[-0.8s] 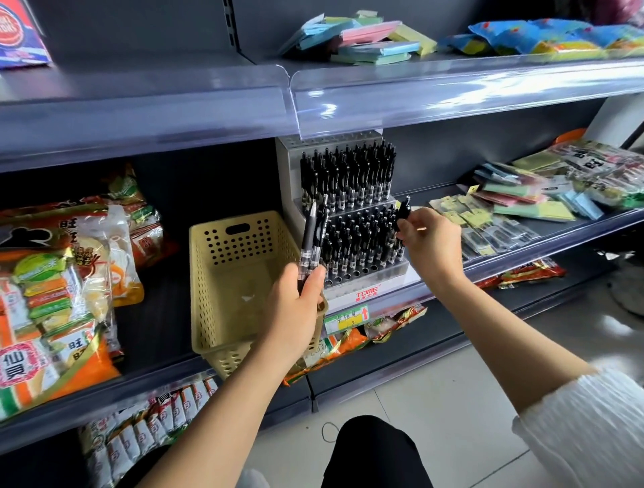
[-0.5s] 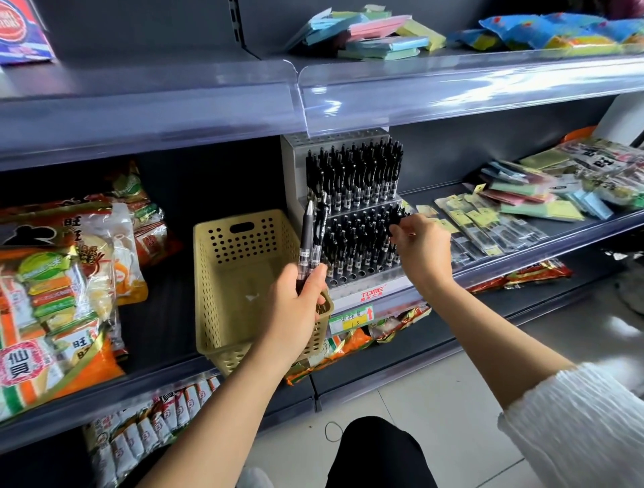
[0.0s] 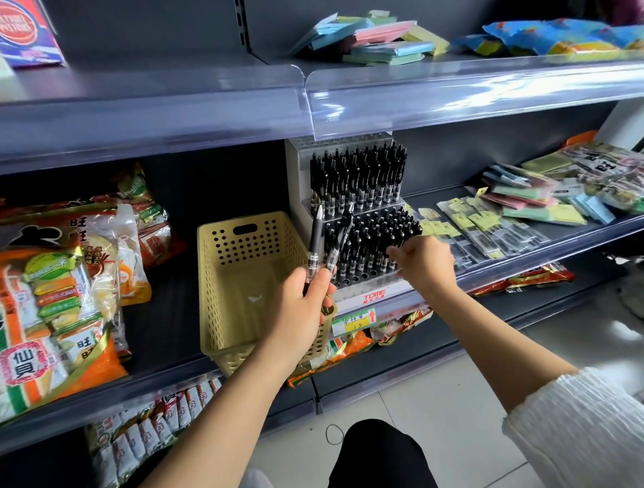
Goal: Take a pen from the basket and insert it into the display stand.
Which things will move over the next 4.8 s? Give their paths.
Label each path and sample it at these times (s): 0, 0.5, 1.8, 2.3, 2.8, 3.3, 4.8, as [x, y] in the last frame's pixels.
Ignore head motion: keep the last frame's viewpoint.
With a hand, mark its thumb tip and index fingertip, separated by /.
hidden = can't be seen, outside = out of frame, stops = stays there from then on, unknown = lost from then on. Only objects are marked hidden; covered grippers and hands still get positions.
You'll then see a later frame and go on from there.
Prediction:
black gel pen: [337, 248] [350, 245] hidden hidden hidden hidden hidden
black gel pen: [314, 250] [321, 246] [329, 256] [282, 256] [346, 256] [373, 237] [370, 259]
beige perforated plastic basket: [260, 288] [260, 288] [260, 288] [260, 288] [260, 288] [254, 285] [243, 254]
left hand: [323, 267]/[334, 274] [331, 259]/[333, 276] [323, 274]/[333, 272] [307, 259]/[309, 256] [337, 281]/[328, 258] [310, 309]/[304, 319] [286, 277]/[284, 284]
right hand: [391, 245]/[404, 265] [363, 224]/[362, 229] [351, 240]/[352, 238] [331, 270]/[328, 274] [375, 228]/[377, 228] [377, 219]/[385, 217] [372, 245]/[376, 245]

